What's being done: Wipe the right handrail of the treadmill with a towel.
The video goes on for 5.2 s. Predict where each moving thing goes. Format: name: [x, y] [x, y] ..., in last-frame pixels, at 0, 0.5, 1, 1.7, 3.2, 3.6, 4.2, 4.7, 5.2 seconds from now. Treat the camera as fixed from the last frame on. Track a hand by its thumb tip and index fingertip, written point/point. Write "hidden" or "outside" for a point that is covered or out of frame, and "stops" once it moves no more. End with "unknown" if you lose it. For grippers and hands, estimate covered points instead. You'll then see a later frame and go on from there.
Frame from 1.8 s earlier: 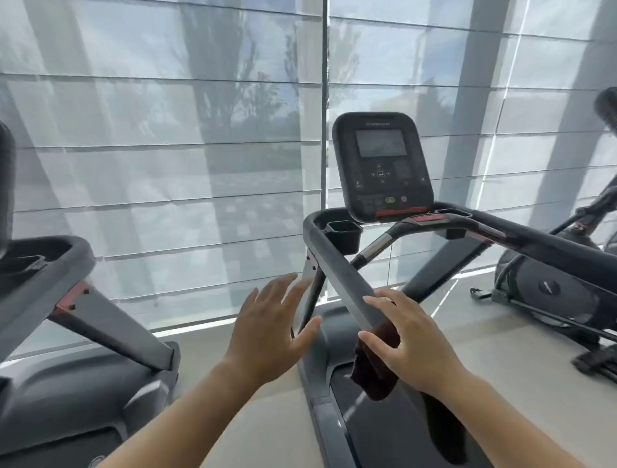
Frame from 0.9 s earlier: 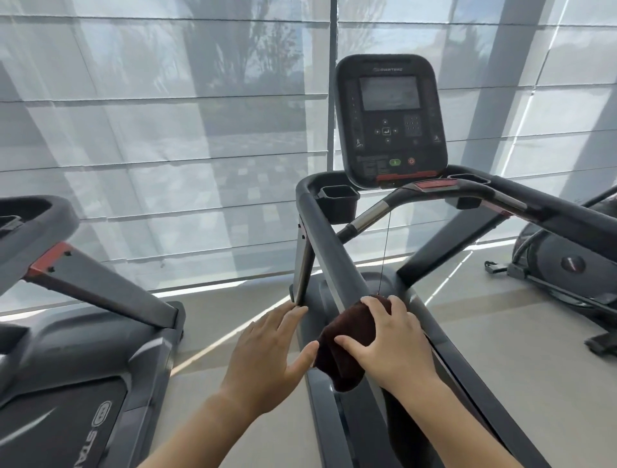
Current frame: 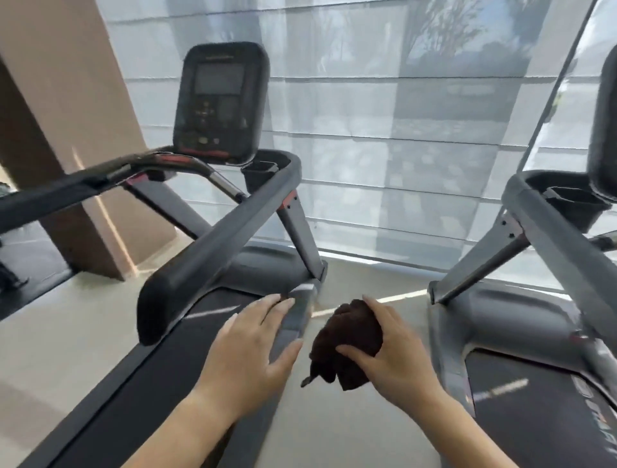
dark brown towel: [347, 342] [186, 301] [166, 258] [167, 249] [183, 255] [196, 252] [202, 243] [202, 239] [224, 229]
left hand: [299, 337]/[292, 294] [126, 337]/[133, 307] [121, 274]/[124, 258] [141, 228]/[153, 218] [225, 213]/[241, 213] [229, 216]/[243, 226] [226, 212]/[243, 225] [226, 216]/[241, 220] [229, 200]/[243, 201]
right hand: [338, 347]/[356, 295] [188, 301]/[190, 270] [170, 238]/[181, 228] [168, 236]/[187, 222] [194, 224]/[225, 239] [205, 225]/[217, 239] [203, 220]/[223, 231] [206, 216]/[231, 225] [219, 213]/[239, 216]

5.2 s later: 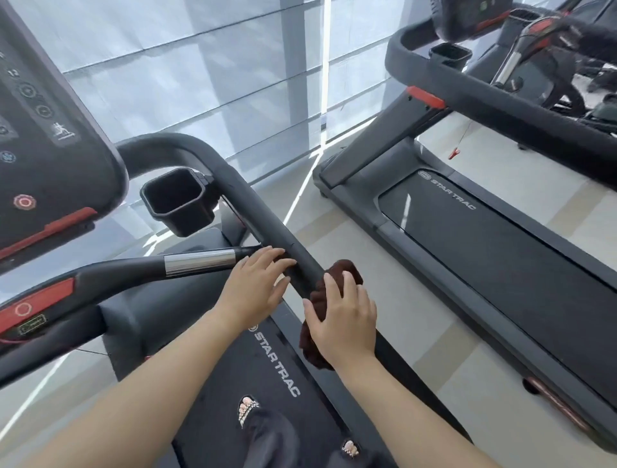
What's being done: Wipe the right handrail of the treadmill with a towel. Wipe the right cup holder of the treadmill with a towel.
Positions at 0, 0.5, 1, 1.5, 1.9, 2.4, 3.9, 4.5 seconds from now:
dark brown towel: [328, 311] [306, 280] [289, 260] [285, 259] [301, 282] [281, 259] [206, 170] [165, 182]
left hand: [287, 277]/[293, 259] [231, 250]/[235, 242] [227, 257]/[224, 254] [232, 254]/[234, 240] [210, 258]/[205, 247] [182, 253]/[164, 263] [131, 219]/[136, 223] [132, 217]/[137, 223]
right hand: [308, 304]/[329, 282] [288, 280]/[308, 259] [271, 264]/[290, 244] [267, 256]/[286, 230] [268, 286]/[298, 243] [262, 256]/[280, 231] [194, 166]/[201, 149] [160, 182]/[161, 167]

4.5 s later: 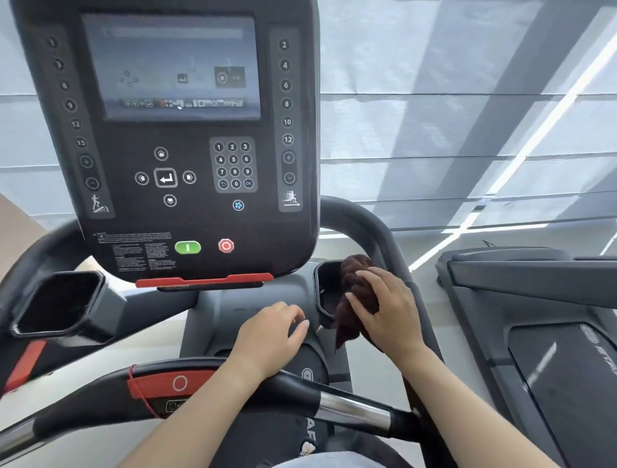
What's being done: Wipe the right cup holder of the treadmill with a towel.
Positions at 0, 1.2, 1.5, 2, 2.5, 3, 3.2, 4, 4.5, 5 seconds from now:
dark brown towel: [356, 295] [340, 267] [330, 270] [336, 271] [311, 302] [314, 305] [339, 303] [336, 316] [335, 316] [340, 320]
left hand: [307, 319]/[304, 319] [307, 314]/[305, 314] [304, 313]/[301, 314] [285, 306]/[285, 309] [269, 314]/[272, 322] [274, 316]/[276, 323] [276, 313]/[277, 320] [286, 306]/[284, 314] [280, 303]/[280, 311] [277, 306]/[279, 313]
right hand: [351, 294]/[358, 275] [332, 258]/[338, 245] [320, 264]/[321, 247] [335, 261]/[339, 239] [296, 309]/[310, 283] [299, 327]/[308, 299] [332, 313]/[343, 291] [317, 308]/[321, 287] [321, 329]/[326, 301] [326, 322]/[330, 297]

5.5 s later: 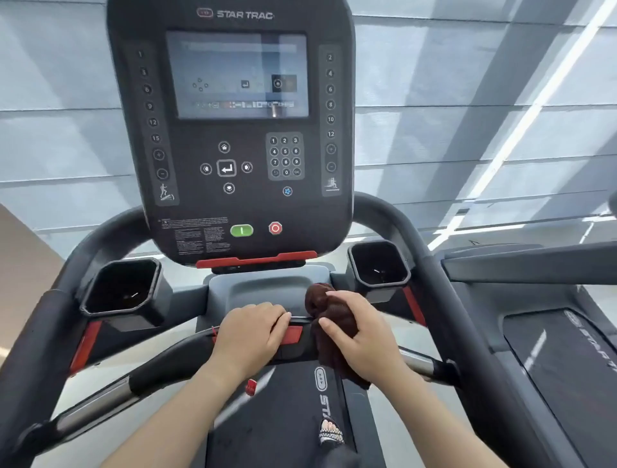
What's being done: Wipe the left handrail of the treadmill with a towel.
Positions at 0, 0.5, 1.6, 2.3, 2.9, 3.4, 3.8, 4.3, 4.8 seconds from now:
dark brown towel: [332, 326] [363, 348] [383, 348] [211, 330] [67, 404] [108, 379] [25, 425] [95, 388] [161, 361]
left hand: [286, 313]/[280, 325] [285, 314]/[281, 322] [286, 326]/[276, 320] [155, 386]/[152, 349] [1, 461]/outside outside outside outside outside
right hand: [320, 323]/[325, 299] [350, 337]/[361, 320] [373, 346]/[376, 320] [196, 336]/[205, 311] [46, 429]/[59, 395] [95, 392]/[103, 362] [9, 457]/[20, 423] [88, 404]/[87, 378] [151, 387]/[150, 361]

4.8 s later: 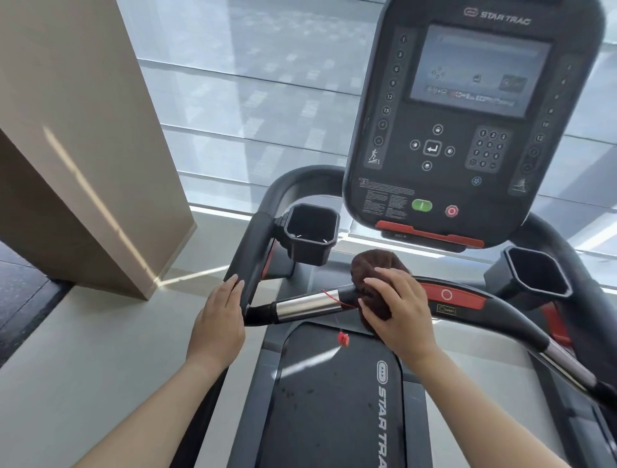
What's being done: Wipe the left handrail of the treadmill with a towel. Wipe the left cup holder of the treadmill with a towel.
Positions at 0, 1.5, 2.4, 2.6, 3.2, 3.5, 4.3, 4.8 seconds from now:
dark brown towel: [376, 284] [267, 303] [300, 208] [287, 217] [311, 192] [315, 205] [306, 233] [303, 234]
left hand: [234, 310]/[239, 282] [220, 299]/[225, 279] [261, 238]/[252, 218] [264, 226]/[257, 210] [270, 216]/[262, 203] stops
right hand: [364, 302]/[368, 282] [257, 311]/[260, 290] [293, 200]/[297, 187] [280, 215]/[283, 204] [306, 193]/[307, 180] [314, 219]/[311, 201] [295, 236]/[295, 218] [295, 244]/[295, 223]

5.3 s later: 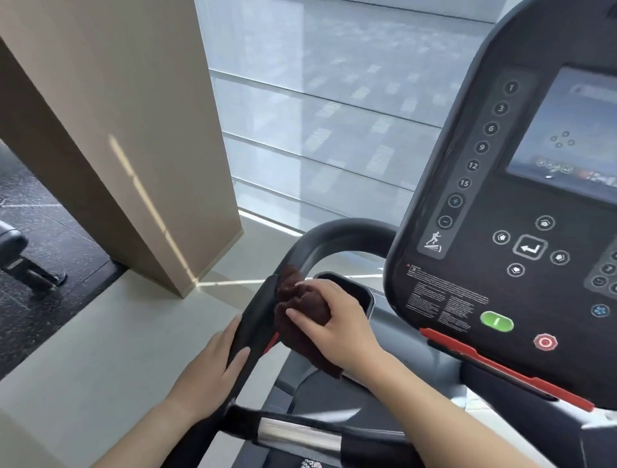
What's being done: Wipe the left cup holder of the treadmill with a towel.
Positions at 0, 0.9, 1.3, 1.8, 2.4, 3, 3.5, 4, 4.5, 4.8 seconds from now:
dark brown towel: [301, 317] [222, 333] [237, 337] [227, 341] [149, 450] outside outside outside outside outside
left hand: [247, 347]/[240, 312] [190, 419]/[196, 396] [193, 415]/[196, 389] [148, 465]/[149, 449] outside outside outside outside outside outside
right hand: [289, 310]/[295, 286] [200, 348]/[211, 322] [215, 355]/[223, 317] [204, 354]/[205, 333] outside/[124, 443] outside outside outside outside outside

